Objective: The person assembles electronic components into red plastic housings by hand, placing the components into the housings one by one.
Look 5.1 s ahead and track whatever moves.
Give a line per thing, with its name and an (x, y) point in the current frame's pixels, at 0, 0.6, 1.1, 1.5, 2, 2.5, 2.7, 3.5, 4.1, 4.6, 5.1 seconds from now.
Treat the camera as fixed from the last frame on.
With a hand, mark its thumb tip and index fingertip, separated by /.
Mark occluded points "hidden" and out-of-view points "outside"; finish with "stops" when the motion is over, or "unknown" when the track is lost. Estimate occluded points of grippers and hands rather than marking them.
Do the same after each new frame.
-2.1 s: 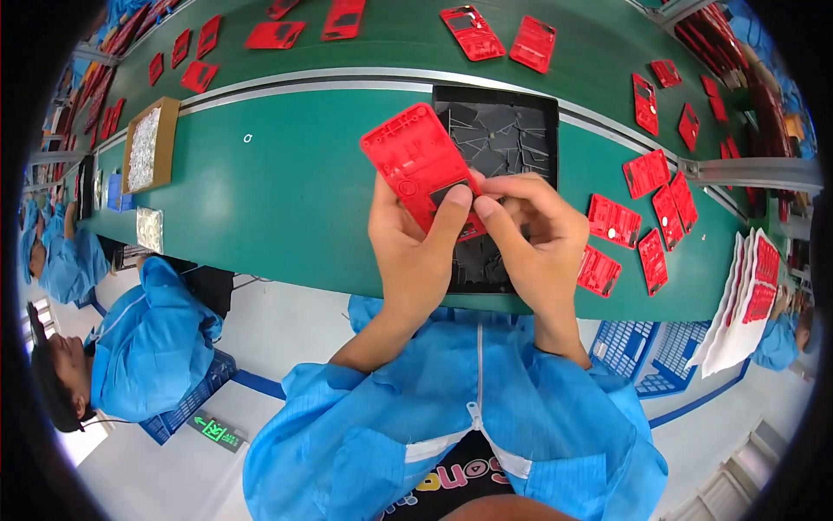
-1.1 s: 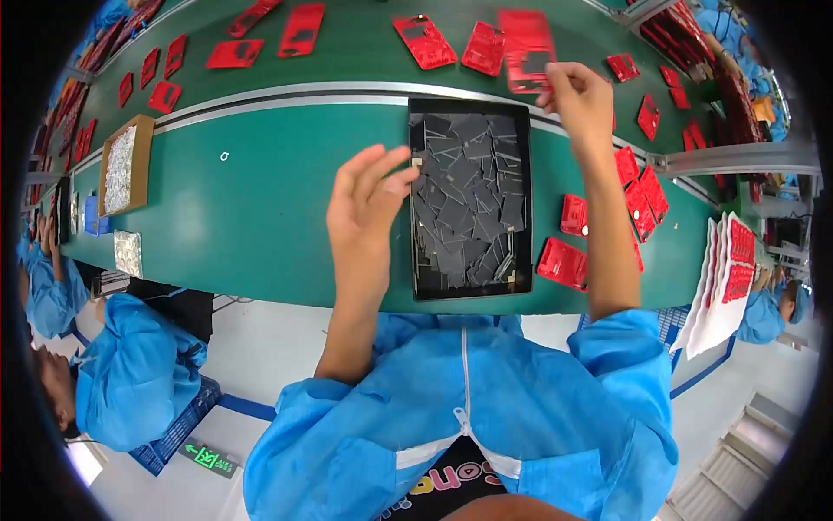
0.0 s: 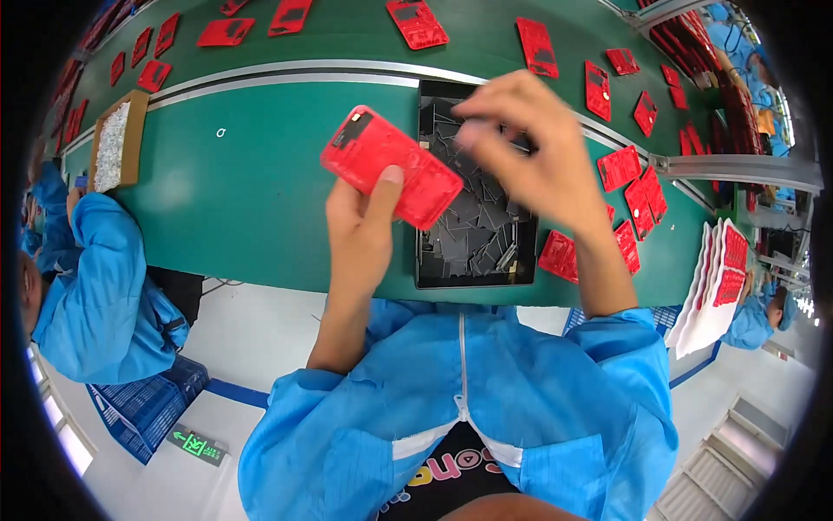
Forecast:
red plastic housing: (391, 167) (383, 176) (380, 159) (380, 159) (380, 159) (380, 159) (389, 155) (369, 149) (421, 138) (433, 147) (432, 151)
flat black component: hidden hidden hidden hidden hidden hidden hidden hidden (467, 149) (490, 138) (493, 142)
left hand: (395, 172)/(401, 152) (392, 182)/(380, 164) (242, 275)/(264, 250) (237, 255)/(253, 217) (244, 263)/(260, 232) (364, 175)/(340, 162) (394, 151)/(358, 127) (393, 167)/(366, 152) (416, 175)/(416, 133) (440, 180)/(428, 145) (445, 185)/(432, 149)
right hand: (461, 158)/(460, 115) (479, 141)/(481, 118) (600, 306)/(583, 280) (580, 270)/(576, 237) (606, 292)/(585, 259) (539, 227)/(535, 226) (462, 106)/(458, 100) (466, 135)/(472, 115) (484, 153)/(481, 133) (510, 141)/(510, 116) (514, 147)/(515, 125)

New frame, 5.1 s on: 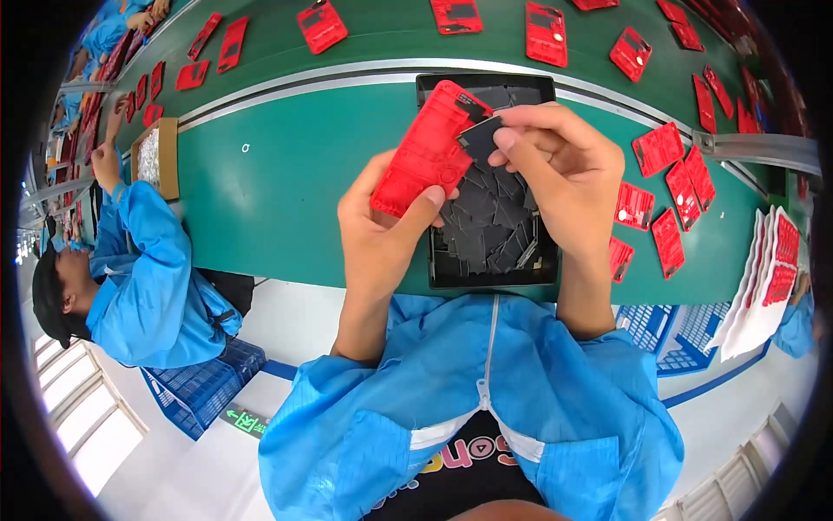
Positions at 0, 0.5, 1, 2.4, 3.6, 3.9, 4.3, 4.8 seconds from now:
red plastic housing: (429, 150) (432, 171) (408, 170) (412, 168) (351, 4) (297, 20) (224, 53) (224, 53)
red plastic housing: (704, 102) (704, 102) (704, 102) (704, 102) (704, 102) (704, 102) (704, 102) (641, 41)
flat black component: (482, 138) (494, 173) (434, 194) (440, 219) (376, 90) (340, 80) (292, 69) (233, 61)
left hand: (440, 188)/(426, 150) (424, 195)/(408, 154) (403, 176)/(405, 133) (415, 192)/(403, 144) (372, 84)/(362, 64) (321, 34)/(301, 40) (325, 49)/(293, 42) (381, 40)/(382, 37)
right hand: (505, 140)/(504, 115) (502, 154)/(499, 135) (473, 171)/(471, 155) (468, 189)/(473, 175) (471, 168)/(471, 143) (566, 34)/(605, 40) (534, 32)/(583, 22) (626, 54)/(658, 38)

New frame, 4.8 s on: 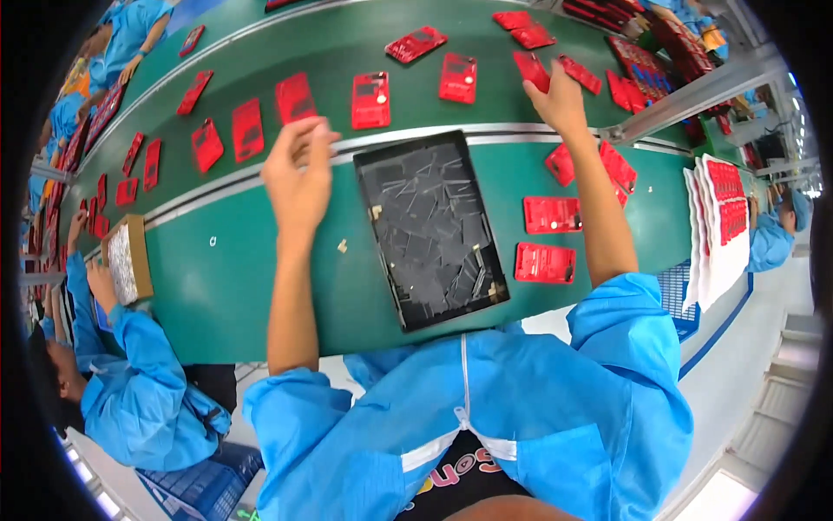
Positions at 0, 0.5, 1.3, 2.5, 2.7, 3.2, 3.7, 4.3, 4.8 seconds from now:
red plastic housing: (532, 72) (358, 178) (345, 165) (352, 173) (356, 172) (357, 171) (350, 178) (372, 149) (473, 88)
flat black component: hidden hidden (411, 168) (388, 189) (390, 188) (391, 185) (379, 192) (393, 170) (486, 94)
left hand: (323, 127)/(322, 124) (338, 162)/(357, 174) (361, 184)/(361, 160) (366, 205)/(354, 178) (367, 204)/(356, 178) (366, 201)/(353, 177) (376, 188)/(364, 163) (394, 159)/(391, 145) (329, 154)/(329, 143)
right hand: (524, 88)/(549, 63) (458, 161)/(445, 141) (433, 191)/(424, 161) (414, 187)/(418, 172) (416, 186)/(422, 176) (417, 184)/(421, 174) (406, 195)/(405, 183) (409, 177)/(406, 179) (495, 92)/(498, 100)

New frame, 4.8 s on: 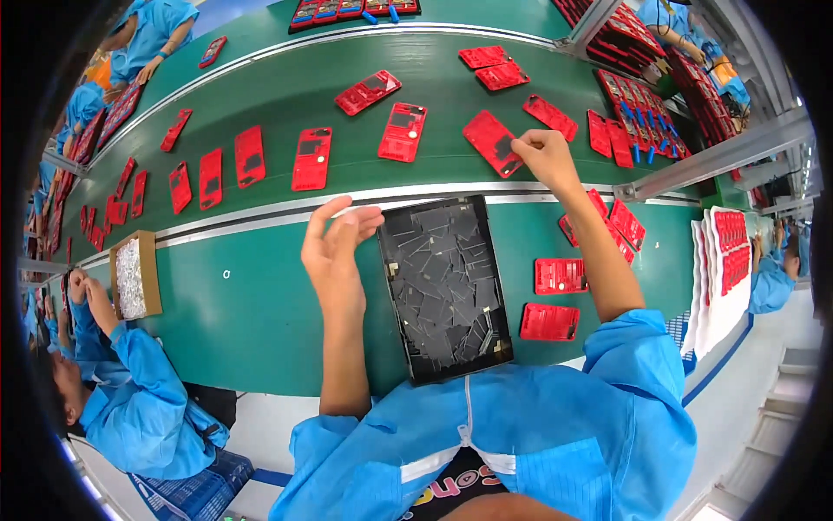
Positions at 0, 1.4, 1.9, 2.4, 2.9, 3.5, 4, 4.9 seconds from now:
red plastic housing: (495, 143) (360, 151) stops
red plastic housing: (501, 76) (372, 241) (344, 257) (384, 222) (401, 213) (398, 196) (403, 203) (408, 217)
flat black component: (506, 148) (369, 160) stops
flat black component: hidden hidden (453, 212) (452, 236) (456, 219) (446, 226) (445, 231) (451, 234)
left hand: (349, 212)/(348, 198) (349, 237)/(355, 221) (323, 274)/(317, 254) (399, 247)/(382, 222) (406, 226)/(400, 210) (405, 237)/(392, 213) (417, 243)/(401, 219) (427, 249)/(406, 233)
right hand: (514, 145)/(517, 152) (482, 232)/(467, 216) (469, 219)/(473, 209) (470, 244)/(468, 232) (469, 229)/(474, 213) (464, 231)/(474, 213) (461, 234)/(466, 219) (469, 230)/(474, 215)

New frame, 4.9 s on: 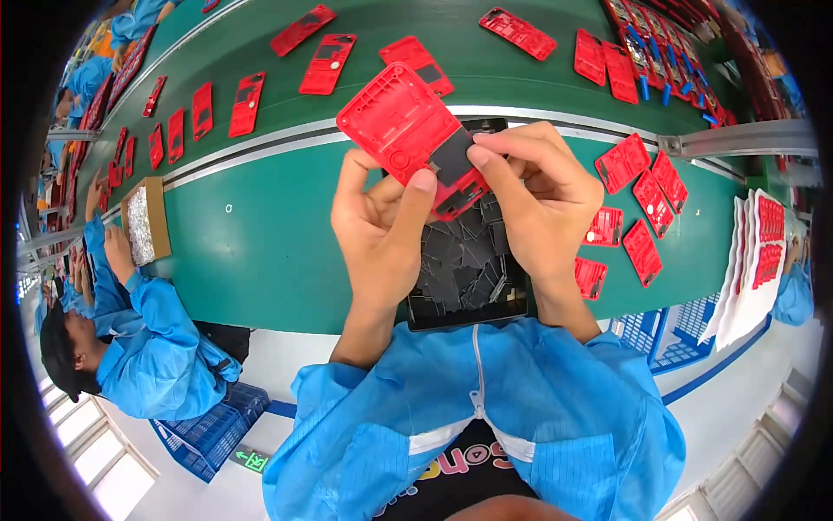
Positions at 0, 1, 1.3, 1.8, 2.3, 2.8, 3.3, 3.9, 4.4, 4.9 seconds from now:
red plastic housing: (414, 139) (404, 143) (408, 148) (361, 168) (314, 171) (286, 157) (262, 137) (299, 70) stops
red plastic housing: outside outside outside outside outside outside outside outside (378, 130) (370, 106)
flat black component: (453, 158) (447, 160) (444, 169) (410, 183) (369, 190) (340, 171) (325, 153) (378, 57) stops
left hand: (425, 175)/(403, 156) (419, 178)/(398, 155) (422, 178)/(403, 143) (413, 174)/(410, 152) (381, 170)/(378, 147) (333, 156)/(337, 136) (326, 134)/(314, 114) (339, 125)/(341, 117) (324, 114)/(343, 109) (330, 127)/(335, 112)
right hand: (480, 156)/(485, 137) (471, 165)/(473, 146) (472, 167)/(471, 147) (437, 194)/(429, 173) (399, 190)/(395, 181) (357, 166)/(357, 162) (347, 145)/(347, 141) outside (364, 140)/(346, 99) (411, 152)/(418, 150)

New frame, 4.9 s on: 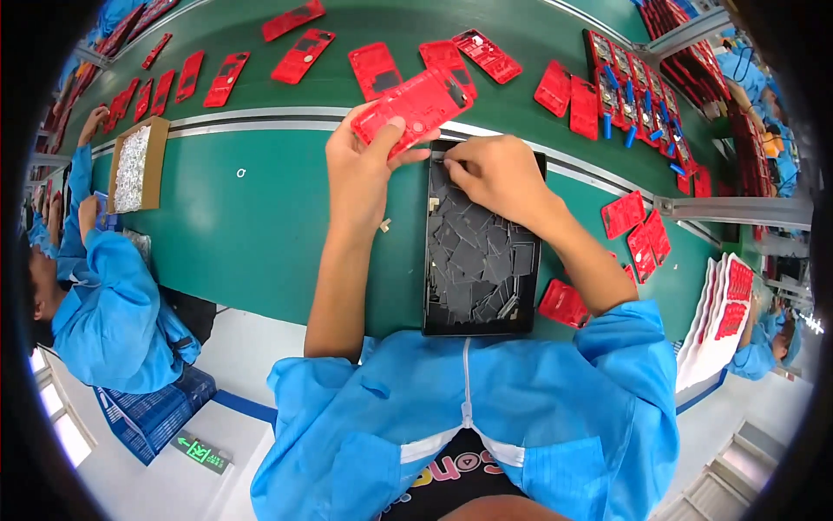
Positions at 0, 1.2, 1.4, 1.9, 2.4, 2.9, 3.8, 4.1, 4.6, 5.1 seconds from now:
red plastic housing: (411, 111) (427, 122) (440, 127) (436, 124) (431, 124) (427, 123) (416, 122) (416, 124) (419, 124) (430, 128)
left hand: (396, 118)/(399, 106) (426, 133)/(430, 112) (437, 140)/(440, 114) (433, 138)/(437, 112) (433, 141)/(434, 115) (435, 143)/(433, 115) (427, 154)/(423, 112) (419, 155)/(417, 113) (428, 157)/(424, 116) (440, 152)/(436, 116)
right hand: (454, 165)/(459, 165) (482, 149)/(486, 128) (491, 141)/(493, 130) (491, 145)/(494, 135) (485, 143)/(488, 135) (484, 138)/(486, 128) (495, 150)/(499, 134) (497, 153)/(502, 137) (490, 152)/(494, 134) (501, 155)/(507, 142)

